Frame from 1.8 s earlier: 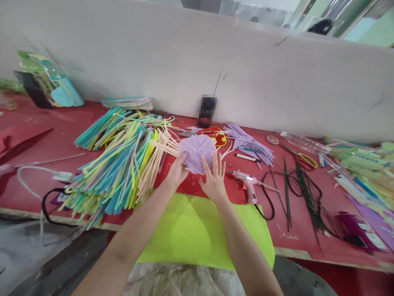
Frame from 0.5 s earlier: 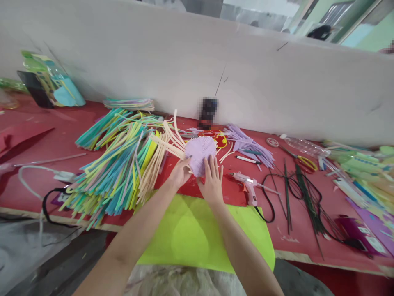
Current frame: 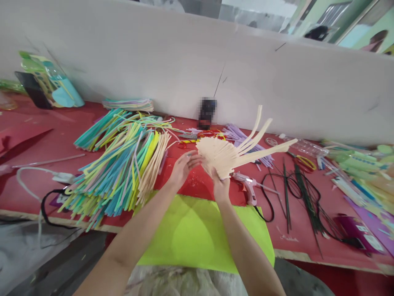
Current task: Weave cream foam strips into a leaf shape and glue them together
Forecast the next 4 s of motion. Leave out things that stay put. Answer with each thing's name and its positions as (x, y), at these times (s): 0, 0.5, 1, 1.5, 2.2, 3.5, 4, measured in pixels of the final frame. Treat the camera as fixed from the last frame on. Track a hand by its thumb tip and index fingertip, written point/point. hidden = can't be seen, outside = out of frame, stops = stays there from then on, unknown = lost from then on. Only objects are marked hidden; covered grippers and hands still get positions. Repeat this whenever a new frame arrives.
woven cream and purple leaf: (217, 156) (208, 158) (203, 153) (199, 150) (203, 155) (191, 171) (193, 171)
left hand: (190, 156)/(195, 152) (195, 158)/(194, 157) (190, 154)/(192, 154) (185, 152)/(183, 151) (189, 156)/(189, 154) (179, 164)/(178, 166) (186, 165)/(189, 165)
right hand: (212, 169)/(212, 162) (207, 171)/(206, 164) (217, 167)/(216, 162) (231, 166)/(236, 157) (217, 167)/(216, 164) (247, 164)/(244, 162) (262, 183)/(261, 187)

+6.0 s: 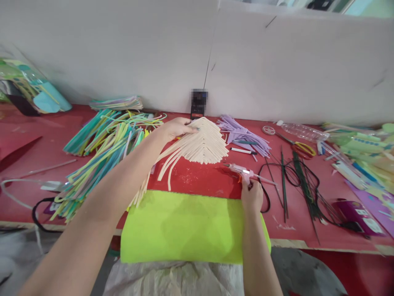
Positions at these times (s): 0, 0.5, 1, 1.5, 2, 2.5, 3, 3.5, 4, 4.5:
woven cream and purple leaf: (204, 142) (204, 140) (194, 174) (190, 178) (191, 178) (191, 178) (191, 181) (195, 185) (196, 187) (194, 189)
pink hot glue gun: (244, 173) (244, 173) (242, 173) (243, 169) (219, 150) (213, 145) (215, 145) (220, 147) (224, 147) (226, 147)
left hand: (197, 132)/(199, 129) (199, 132)/(199, 131) (190, 165)/(192, 161) (190, 165)/(191, 161) (196, 171)/(194, 159) (183, 166)/(185, 157) (184, 166)/(188, 160) (200, 177)/(203, 171) (208, 184)/(206, 167) (204, 181)/(198, 163)
right hand: (245, 177)/(246, 182) (245, 178)/(246, 181) (244, 177)/(246, 181) (248, 174)/(252, 176) (229, 160)/(231, 161) (224, 162)/(227, 163) (226, 162)/(229, 163) stops

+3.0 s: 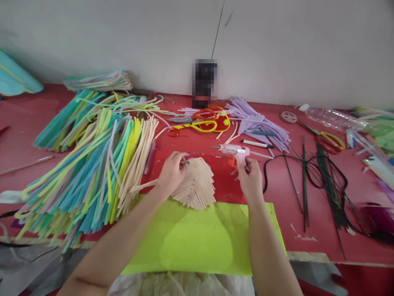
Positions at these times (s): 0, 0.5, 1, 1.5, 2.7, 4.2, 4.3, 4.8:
woven cream and purple leaf: (194, 183) (198, 190) (199, 190) (197, 193) (188, 188) (197, 194) stops
pink hot glue gun: (239, 152) (239, 154) (239, 155) (239, 154) (236, 156) (274, 149) (267, 147) (246, 150)
left hand: (185, 164)/(189, 157) (205, 179)/(209, 172) (215, 187)/(212, 166) (209, 183)/(202, 160) (209, 179)/(210, 175) (200, 172)/(205, 168) stops
right hand: (238, 160)/(241, 160) (239, 161)/(242, 161) (239, 161)/(241, 161) (239, 161)/(241, 161) (236, 162)/(239, 160) (270, 156)/(271, 160) (264, 155)/(265, 158) (246, 155)/(247, 156)

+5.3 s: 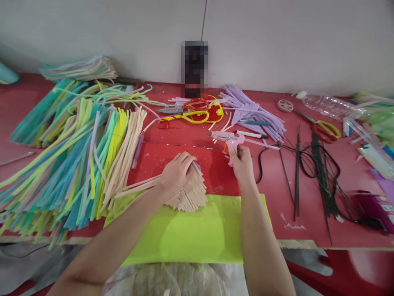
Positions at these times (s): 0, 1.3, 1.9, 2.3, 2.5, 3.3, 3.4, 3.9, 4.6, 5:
pink hot glue gun: (231, 141) (223, 141) (231, 137) (230, 137) (230, 137) (216, 144) (218, 143) (252, 141) (253, 141) (262, 141)
left hand: (190, 166)/(196, 162) (194, 170)/(200, 171) stops
right hand: (230, 147)/(233, 148) (223, 148)/(225, 149) (230, 145)/(230, 146) (229, 145)/(231, 146) (229, 145)/(231, 146) (218, 150)/(218, 151) (221, 149)/(221, 151) (244, 145)/(246, 151) (245, 142)/(247, 148) (252, 144)/(255, 148)

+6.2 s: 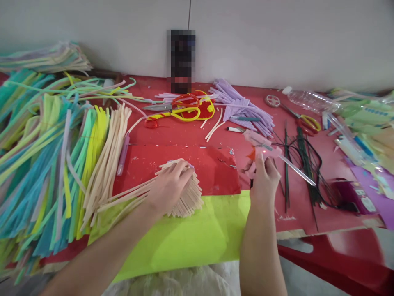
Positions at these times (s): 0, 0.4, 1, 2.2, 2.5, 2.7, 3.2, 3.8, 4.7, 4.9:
woven cream and purple leaf: (181, 192) (178, 187) stops
pink hot glue gun: (263, 147) (232, 158) (231, 159) (218, 162) stops
left hand: (189, 176)/(193, 171) (193, 179)/(189, 180) (189, 176)/(187, 181) (174, 183)/(177, 185) stops
right hand: (259, 153)/(253, 162) (230, 166)/(234, 175) (229, 167)/(233, 175) (212, 170)/(218, 173) (212, 170)/(217, 171) (213, 170)/(218, 170) (214, 171)/(218, 171) (214, 171)/(218, 172) (215, 173)/(220, 176) (216, 173)/(221, 176)

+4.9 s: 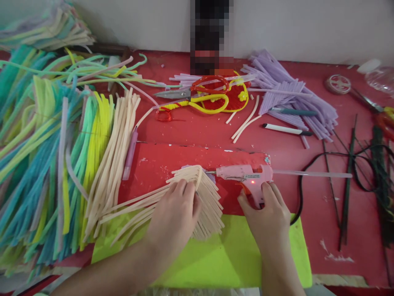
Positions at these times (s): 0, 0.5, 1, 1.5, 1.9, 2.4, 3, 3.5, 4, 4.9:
pink hot glue gun: (250, 177) (250, 177) (253, 180) (254, 181) (255, 183) (256, 184) (257, 185) (259, 187) (259, 189) (308, 181)
right hand: (244, 188)/(252, 194) (244, 189)/(252, 195) (245, 192)/(256, 201) (247, 194)/(257, 204) (248, 195)/(259, 205) (249, 196)/(258, 205) (251, 199)/(264, 210) (253, 201)/(264, 212) (254, 203)/(265, 214) (280, 191)/(310, 212)

